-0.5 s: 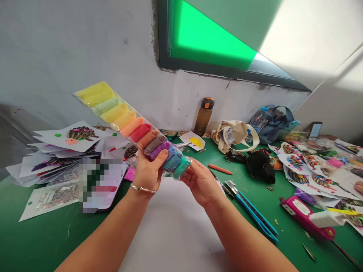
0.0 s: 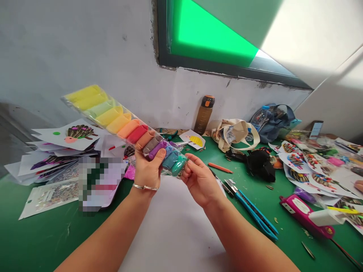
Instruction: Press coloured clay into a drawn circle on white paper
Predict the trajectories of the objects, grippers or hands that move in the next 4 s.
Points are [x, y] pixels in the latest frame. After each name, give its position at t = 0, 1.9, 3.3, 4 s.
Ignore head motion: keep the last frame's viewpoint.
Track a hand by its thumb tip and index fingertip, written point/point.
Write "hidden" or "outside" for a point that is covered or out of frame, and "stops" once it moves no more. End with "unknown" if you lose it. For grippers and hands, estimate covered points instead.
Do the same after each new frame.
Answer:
long clear plastic bag of clay packets: [129, 129] [164, 151] [170, 159] [159, 145]
purple clay packet: [158, 150] hidden [169, 156] [159, 153]
light blue clay packet: [167, 155] hidden [167, 163] [160, 161]
light brown clay packet: [144, 140] hidden hidden [157, 139]
peach orange clay packet: [128, 129] hidden [173, 142] [157, 128]
pale yellow clay packet: [119, 123] hidden hidden [157, 122]
red clay packet: [137, 134] hidden [172, 147] [157, 132]
yellow clay packet: [110, 116] hidden hidden [156, 117]
teal blue clay packet: [172, 160] hidden [166, 172] [161, 171]
right hand: [189, 159]/[188, 155] [184, 173]/[182, 178] [185, 164]/[177, 163] [191, 154]/[182, 156]

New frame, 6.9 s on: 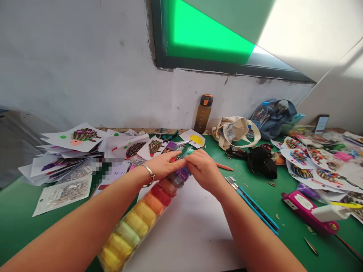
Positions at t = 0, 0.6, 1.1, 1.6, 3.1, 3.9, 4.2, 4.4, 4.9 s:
long clear plastic bag of clay packets: [149, 207] [139, 219] [131, 215] [140, 218] [135, 218] [131, 214] [131, 214] [132, 213] [136, 218]
purple clay packet: [175, 179] [170, 187] [158, 179] hidden [153, 180] [184, 154] [181, 168] [180, 168] [173, 168]
light blue clay packet: [181, 174] [173, 181] [160, 173] hidden [154, 172] [173, 161] [180, 158] stops
dark brown clay packet: hidden hidden [152, 185] hidden [147, 188] [140, 182] [140, 182] [140, 180] [148, 184]
light brown clay packet: hidden [157, 201] [147, 194] hidden [142, 199] [136, 193] [137, 193] [137, 191] [144, 195]
peach orange clay packet: hidden [141, 218] [133, 213] hidden [132, 222] [130, 215] [130, 215] [130, 214] [136, 219]
pale yellow clay packet: hidden [131, 229] [124, 226] hidden [126, 237] [126, 230] [126, 230] [126, 229] [131, 234]
red clay packet: hidden [149, 210] [140, 203] hidden [138, 210] [134, 204] [134, 204] [134, 203] [140, 207]
yellow clay packet: hidden [120, 241] [113, 240] hidden [118, 254] [120, 247] [121, 246] [121, 245] [125, 252]
teal blue clay packet: hidden hidden [169, 167] hidden [161, 166] [156, 160] [157, 160] [156, 159] [163, 165]
right hand: [187, 161]/[189, 172] [181, 177]/[182, 185] [185, 212]/[176, 210] [184, 189]/[184, 201] [164, 186]/[166, 180] [196, 155]/[196, 160] [188, 165]/[186, 165] [191, 164]/[190, 169] [172, 181]/[162, 182]

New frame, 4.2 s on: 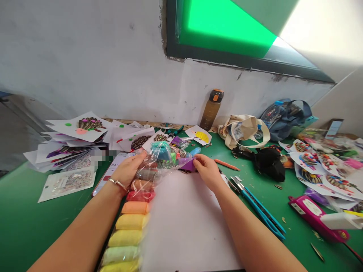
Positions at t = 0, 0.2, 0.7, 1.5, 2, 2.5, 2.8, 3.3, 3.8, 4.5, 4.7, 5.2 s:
long clear plastic bag of clay packets: [137, 206] [137, 206] [142, 211] [145, 213] [140, 209] [138, 202] [145, 209] [146, 211] [151, 218] [149, 217] [152, 214] [154, 219]
dark brown clay packet: [146, 175] [147, 173] [155, 177] [160, 179] [199, 152] [188, 154] stops
light brown clay packet: [142, 186] [142, 184] [149, 188] [154, 192] [147, 185] [141, 178] [152, 185] [154, 186] [161, 192] [159, 189] [167, 183] [183, 175]
peach orange clay packet: [136, 208] [135, 207] [142, 212] [145, 215] [139, 210] [137, 202] [146, 208] [146, 212] [152, 218] [150, 217] [154, 210] [159, 209]
pale yellow clay packet: [132, 222] [131, 221] [137, 227] [139, 231] [134, 225] [134, 216] [141, 223] [141, 227] [146, 234] [144, 233] [148, 224] [152, 224]
red clay packet: [140, 196] [139, 195] [146, 200] [150, 203] [144, 198] [140, 190] [149, 196] [150, 200] [156, 205] [154, 204] [160, 198] [165, 198]
yellow clay packet: [126, 238] [126, 237] [131, 244] [131, 248] [127, 242] [131, 231] [137, 240] [137, 244] [140, 250] [137, 251] [141, 240] [146, 240]
teal blue clay packet: [163, 154] [163, 153] [170, 160] [179, 167] [171, 162] [161, 152] [172, 160] [175, 162] [182, 171] [181, 165] [180, 164] hidden
left hand: [150, 152]/[151, 159] [147, 151]/[151, 157] [156, 152]/[161, 159] [167, 161]/[167, 163] [160, 160]/[157, 164] [148, 152]/[146, 155] [161, 157]/[158, 159] [162, 159]/[161, 160] [173, 164]/[170, 169] [169, 161]/[165, 172] [173, 166]/[172, 175] [179, 175]/[179, 170]
right hand: [195, 161]/[192, 161] [198, 161]/[196, 165] [181, 177]/[170, 176] [172, 183]/[165, 181] [209, 153]/[201, 153] [200, 156]/[199, 149] [183, 178]/[169, 178] [172, 184]/[158, 182] [176, 193]/[164, 196] [172, 188]/[175, 195] [178, 185]/[181, 191] [193, 176]/[193, 180]

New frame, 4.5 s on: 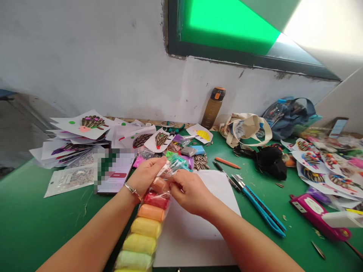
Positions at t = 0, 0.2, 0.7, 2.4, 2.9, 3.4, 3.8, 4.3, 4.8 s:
long clear plastic bag of clay packets: [151, 212] [153, 210] [156, 215] [158, 180] [162, 188] [156, 190] [152, 195] [155, 193] [156, 203]
light brown clay packet: [161, 185] [169, 179] [184, 172] [175, 157] stops
peach orange clay packet: [151, 212] [156, 206] [161, 205] hidden [165, 180] [159, 178] [155, 178] [157, 180] [175, 170]
pale yellow clay packet: [146, 227] [150, 219] [154, 219] hidden [162, 190] [157, 190] [152, 189] [155, 189] [158, 188]
red clay packet: [156, 200] [161, 194] [166, 194] hidden [169, 167] [163, 167] [159, 167] [163, 164] [168, 160]
yellow clay packet: [140, 244] [144, 234] [148, 234] hidden [160, 201] [154, 200] [149, 200] [153, 201] [156, 201]
teal blue clay packet: [182, 163] [182, 161] hidden hidden [179, 141] [177, 151] [175, 157] hidden hidden
left hand: [171, 158]/[166, 169] [175, 163]/[173, 172] [180, 172]/[180, 167] unknown
right hand: [174, 185]/[176, 191] [179, 182]/[182, 188] [194, 173]/[194, 177] [162, 190]/[163, 169] [181, 169]/[177, 152] [172, 187]/[173, 197] [184, 197]/[190, 202] [176, 181]/[173, 185] [190, 166]/[192, 171]

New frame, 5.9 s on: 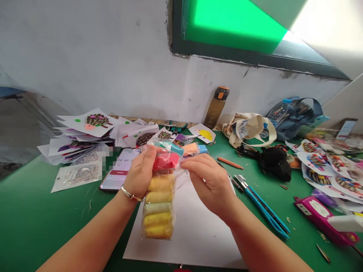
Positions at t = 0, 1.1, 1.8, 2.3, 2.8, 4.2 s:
long clear plastic bag of clay packets: [161, 189] [157, 205] [160, 203] [149, 184] [148, 165] [170, 169]
pale yellow clay packet: [162, 184] [163, 196] [165, 195] [152, 181] [152, 157] [189, 151]
red clay packet: [166, 161] [173, 175] [176, 171] [162, 162] [157, 141] [171, 143]
yellow clay packet: [159, 196] [157, 210] [158, 212] [147, 193] [147, 166] [170, 168]
teal blue clay packet: [176, 150] [182, 165] [187, 164] [181, 157] [178, 154] hidden
left hand: [156, 145]/[165, 153] [170, 156]/[175, 162] [173, 158]/[180, 162] [153, 143]/[160, 147] [155, 127]/[159, 135] [164, 135]/[166, 138]
right hand: [194, 171]/[180, 170] [173, 204]/[173, 202] [164, 207]/[167, 192] [160, 203]/[165, 192] [171, 178]/[165, 181] [204, 155]/[195, 154]

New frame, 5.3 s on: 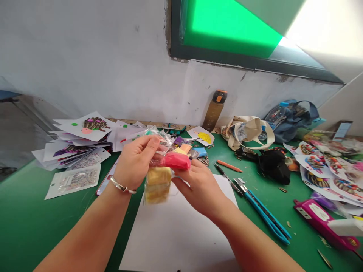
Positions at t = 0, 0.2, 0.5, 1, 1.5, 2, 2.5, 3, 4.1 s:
long clear plastic bag of clay packets: [159, 170] [155, 170] [155, 178] [155, 178] [158, 186] [162, 192] [158, 186] [143, 176] hidden
red clay packet: [176, 161] [179, 167] [182, 171] [182, 172] [187, 167] [211, 164] stops
yellow clay packet: [159, 175] [157, 179] [156, 185] [158, 184] [162, 183] [168, 181] [169, 178] [195, 149] [171, 141]
left hand: [162, 139]/[164, 141] [164, 142]/[166, 144] [165, 148]/[166, 151] [160, 173]/[159, 161] [168, 178]/[166, 170] [170, 179]/[170, 175] [167, 177]/[163, 168] [147, 161]/[142, 152] unknown
right hand: [175, 177]/[168, 172] [171, 182]/[162, 175] [167, 187]/[162, 177] [164, 193]/[169, 193] [172, 182]/[173, 182] [177, 175]/[175, 180] [182, 181]/[174, 180] [201, 156]/[196, 153] [162, 214]/[148, 180]

